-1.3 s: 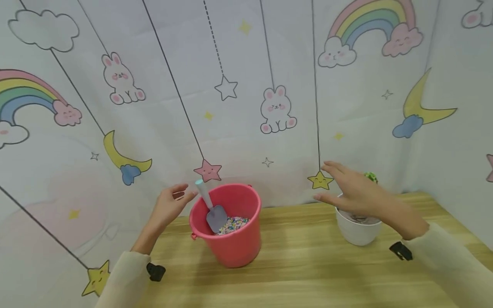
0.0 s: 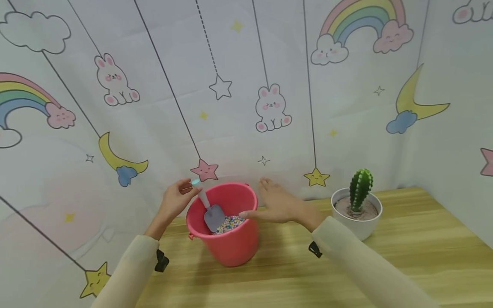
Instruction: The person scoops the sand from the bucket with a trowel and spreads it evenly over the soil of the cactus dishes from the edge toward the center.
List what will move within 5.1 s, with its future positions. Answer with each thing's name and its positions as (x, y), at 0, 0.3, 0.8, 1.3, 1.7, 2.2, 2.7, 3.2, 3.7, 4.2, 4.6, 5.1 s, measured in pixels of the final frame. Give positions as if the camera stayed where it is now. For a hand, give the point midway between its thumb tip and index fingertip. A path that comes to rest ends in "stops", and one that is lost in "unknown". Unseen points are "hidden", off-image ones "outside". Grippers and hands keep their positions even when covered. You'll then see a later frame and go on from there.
light blue toy trowel: (210, 210) (210, 210) (210, 210) (209, 209) (210, 209) (211, 209) (217, 212) (221, 213) (224, 215) (228, 217) stops
left hand: (193, 183) (194, 181) (195, 182) (199, 185) (200, 185) (205, 187) (211, 190) (217, 190) (222, 193) (224, 194) (227, 195) (223, 195)
right hand: (246, 197) (236, 201) (234, 202) (237, 205) stops

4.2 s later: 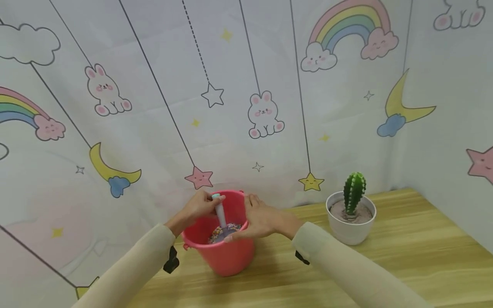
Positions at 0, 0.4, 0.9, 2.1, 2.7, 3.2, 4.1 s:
light blue toy trowel: (223, 224) (225, 225) (223, 224) (217, 221) (217, 220) (215, 213) (208, 212)
left hand: (219, 202) (222, 203) (218, 203) (202, 196) (196, 197) (192, 194) (179, 194)

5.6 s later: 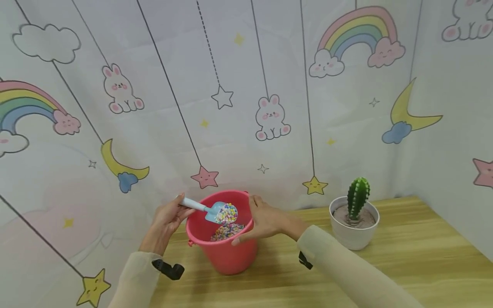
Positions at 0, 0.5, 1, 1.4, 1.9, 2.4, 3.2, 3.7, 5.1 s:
light blue toy trowel: (210, 210) (210, 211) (209, 210) (210, 208) (214, 208) (218, 206) (227, 204) (230, 203) (250, 198)
left hand: (181, 193) (182, 195) (182, 194) (183, 193) (184, 191) (189, 191) (197, 189) (201, 187) (221, 183)
right hand: (236, 216) (239, 214) (256, 210) (276, 207) (306, 204) (339, 201) (363, 208) (357, 208) (352, 211)

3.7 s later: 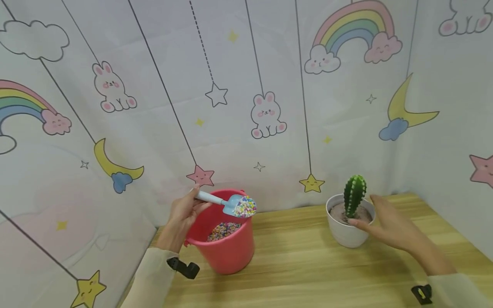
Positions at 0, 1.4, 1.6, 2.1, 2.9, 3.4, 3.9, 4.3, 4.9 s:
light blue toy trowel: (226, 203) (247, 197) (250, 196) (260, 194) (279, 189) (291, 189) (302, 190) (308, 194) (312, 197)
left hand: (196, 187) (216, 182) (220, 182) (232, 179) (247, 174) (260, 172) (271, 174) (277, 177) (281, 179)

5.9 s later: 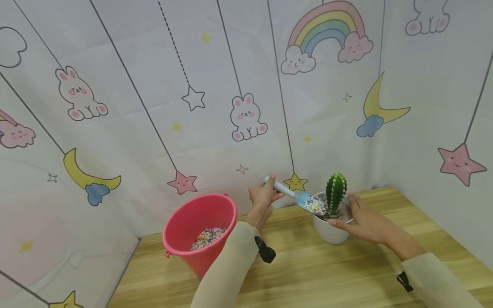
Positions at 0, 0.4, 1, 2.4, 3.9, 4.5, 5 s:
light blue toy trowel: (297, 197) (295, 195) (293, 194) (292, 190) (290, 185) (259, 187) (221, 183)
left hand: (269, 178) (268, 177) (267, 174) (269, 170) (271, 159) (236, 158) (194, 155)

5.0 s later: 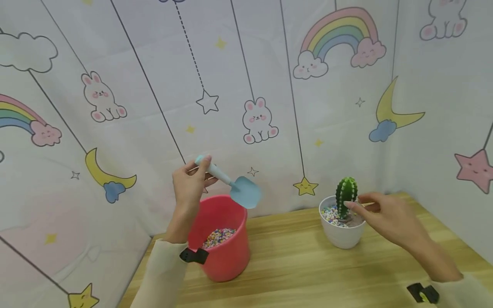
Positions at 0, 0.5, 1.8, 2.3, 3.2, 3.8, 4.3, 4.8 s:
light blue toy trowel: (233, 184) (213, 192) (209, 207) (213, 209) (219, 222) (220, 225) (215, 232) (213, 233)
left hand: (207, 157) (190, 167) (204, 183) (214, 189) (225, 201) (225, 203) (217, 209) (213, 209)
right hand: (345, 201) (297, 209) (224, 216) (225, 218) (227, 219) stops

